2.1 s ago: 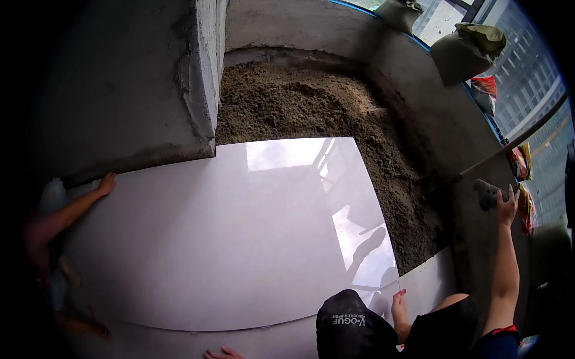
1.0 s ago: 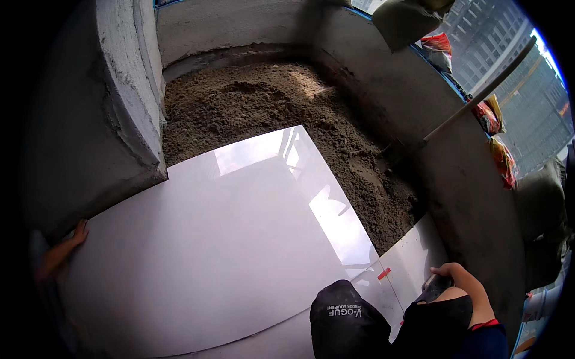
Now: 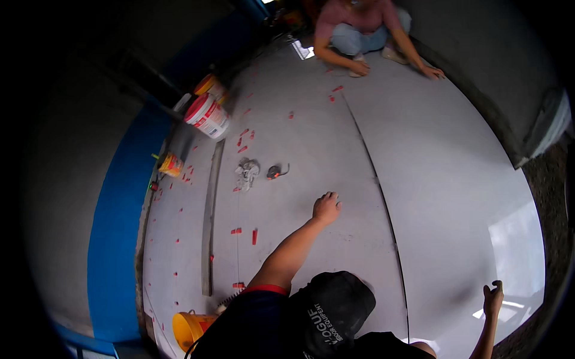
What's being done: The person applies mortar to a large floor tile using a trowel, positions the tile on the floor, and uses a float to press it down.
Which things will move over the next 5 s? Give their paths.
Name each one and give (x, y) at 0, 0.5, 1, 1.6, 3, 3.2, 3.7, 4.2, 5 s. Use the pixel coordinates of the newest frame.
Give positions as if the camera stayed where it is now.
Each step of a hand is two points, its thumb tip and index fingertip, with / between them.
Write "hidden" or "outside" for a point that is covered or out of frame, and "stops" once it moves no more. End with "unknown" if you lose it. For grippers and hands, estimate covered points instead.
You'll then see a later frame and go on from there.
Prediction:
dirty grey rag: (247, 173) (247, 173) (247, 173) (247, 173) (256, 229) (248, 230) (260, 231) stops
left hand: (334, 206)/(328, 202) (205, 233)/(224, 232) (239, 217)/(226, 209) (226, 210)/(226, 215) (269, 206)/(267, 209) (255, 204)/(250, 210) (223, 288)/(220, 288) (228, 311)/(228, 311) (257, 174)/(258, 168)
right hand: (485, 288)/(492, 283) (500, 265)/(504, 267) (492, 244)/(499, 232) (267, 183)/(271, 181) (276, 208)/(271, 221) (274, 196)/(280, 205) (315, 180)/(319, 183) (308, 175)/(313, 183) (357, 146)/(362, 148)

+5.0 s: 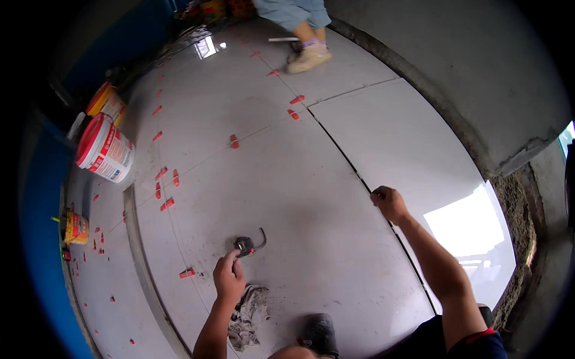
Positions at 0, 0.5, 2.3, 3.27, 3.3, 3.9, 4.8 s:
red rubber tile float with white handle: (293, 48) (293, 48) (293, 48) (398, 113) (402, 124) (495, 156) (402, 159)
left hand: (239, 262)/(238, 252) (304, 202)/(279, 181) (270, 53)/(268, 39) (382, 138)/(379, 133) (388, 146)/(385, 141) (373, 157)/(374, 140) (366, 157)/(365, 140)
right hand: (374, 196)/(375, 197) (426, 239)/(442, 222) (359, 119)/(377, 119) (401, 138)/(383, 144) (402, 139)/(388, 146) (498, 169)/(492, 179) (419, 166)/(417, 183)

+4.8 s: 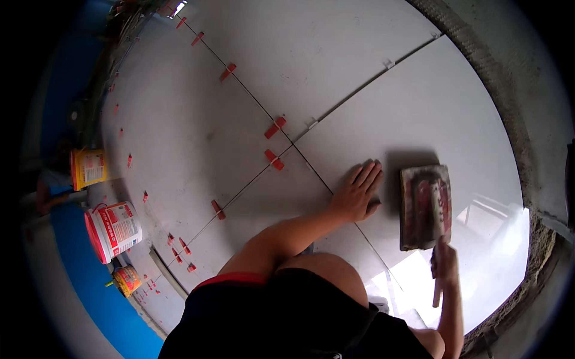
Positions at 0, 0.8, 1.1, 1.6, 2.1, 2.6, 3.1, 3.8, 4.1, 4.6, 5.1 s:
red rubber tile float with white handle: (427, 208) (493, 141) (428, 168) (490, 113) (482, 97) (500, 145) (454, 250) (530, 279) (473, 296) (506, 284) (481, 284)
left hand: (377, 206)/(378, 176) (371, 202)/(370, 173) (373, 204)/(373, 173) (375, 129)/(354, 99) unknown
right hand: (443, 235)/(433, 255) (501, 196)/(482, 214) (440, 193)/(433, 215) (501, 156)/(483, 176) (494, 128)/(480, 148) (513, 194)/(496, 209) (453, 276)/(430, 280) (505, 315)/(495, 309) (471, 314)/(457, 317) (496, 302)/(484, 303) (479, 299)/(465, 303)

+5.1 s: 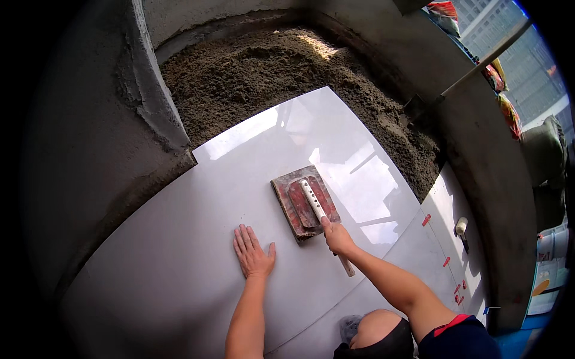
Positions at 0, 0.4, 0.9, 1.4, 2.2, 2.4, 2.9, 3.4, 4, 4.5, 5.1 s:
red rubber tile float with white handle: (306, 204) (299, 80) (330, 105) (349, 133) (382, 214) (382, 195) (353, 196) (347, 175) (346, 188) (290, 265) (232, 302)
left hand: (269, 244)/(242, 228) (265, 248)/(238, 231) (262, 249)/(237, 232) (256, 247)/(234, 230) (264, 258)/(247, 243) (266, 272)/(247, 258) (205, 239)/(177, 240) (373, 303)/(372, 282) (230, 336)/(212, 316) (220, 336)/(196, 342) (214, 337)/(198, 348)
right hand: (321, 216)/(326, 236) (323, 115)/(322, 137) (349, 118)/(350, 141) (366, 145)/(363, 167) (391, 216)/(386, 232) (399, 198)/(397, 217) (369, 204)/(372, 221) (360, 181)/(364, 198) (375, 194)/(377, 210) (322, 263)/(337, 270) (259, 302)/(279, 302)

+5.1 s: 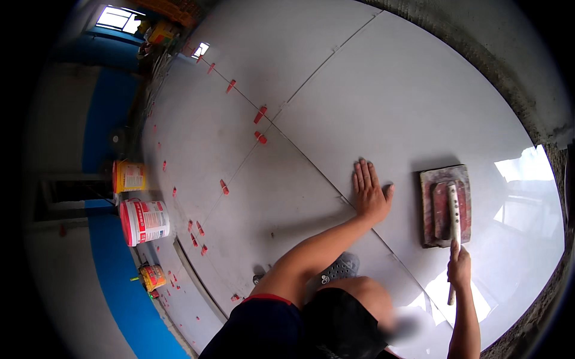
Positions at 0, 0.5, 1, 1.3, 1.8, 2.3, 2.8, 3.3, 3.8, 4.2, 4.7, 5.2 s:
red rubber tile float with white handle: (446, 206) (487, 96) (399, 85) (386, 111) (402, 71) (415, 33) (416, 18) (406, 32) (395, 124) (443, 69) (382, 71) (349, 94)
left hand: (391, 184)/(366, 163) (339, 92)/(309, 84) (334, 91)/(309, 84) (336, 90)/(311, 81) (333, 94)/(311, 83) (330, 99)/(309, 87) (326, 97)/(306, 85) (326, 99)/(310, 86) (335, 112)/(315, 98) (332, 143)/(311, 126) (329, 146)/(308, 130) (325, 150)/(307, 134)
right hand: (457, 239)/(452, 258) (519, 158)/(505, 188) (438, 109)/(437, 139) (407, 133)/(407, 154) (414, 102)/(412, 125) (426, 67)/(424, 94) (429, 51)/(430, 79) (424, 66)/(422, 96) (415, 147)/(413, 170) (484, 150)/(463, 178) (430, 113)/(427, 155) (392, 106)/(402, 144)

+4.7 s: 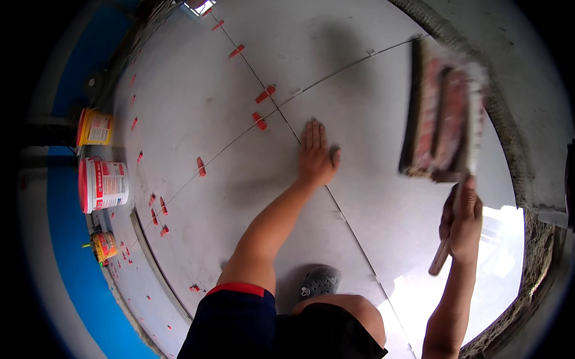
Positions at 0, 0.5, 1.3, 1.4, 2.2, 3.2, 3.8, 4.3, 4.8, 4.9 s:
red rubber tile float with white handle: (446, 115) (400, 118) (384, 139) (376, 142) (443, 125) (434, 229) (438, 289) (502, 302) (502, 285) (527, 284)
left hand: (337, 151)/(319, 128) (331, 153)/(316, 131) (334, 155)/(319, 133) (334, 156)/(319, 134) (327, 158)/(312, 137) (319, 146)/(305, 126) (405, 185)/(422, 160) (426, 258)/(437, 236) (419, 260)/(431, 237) (418, 260)/(430, 237)
right hand: (475, 178)/(453, 208) (443, 153)/(434, 189) (400, 161)/(399, 182) (395, 161)/(397, 182) (472, 198)/(454, 221) (448, 252)/(434, 273) (427, 312)/(410, 319) (486, 331)/(470, 335) (499, 302)/(485, 309) (517, 307)/(503, 313)

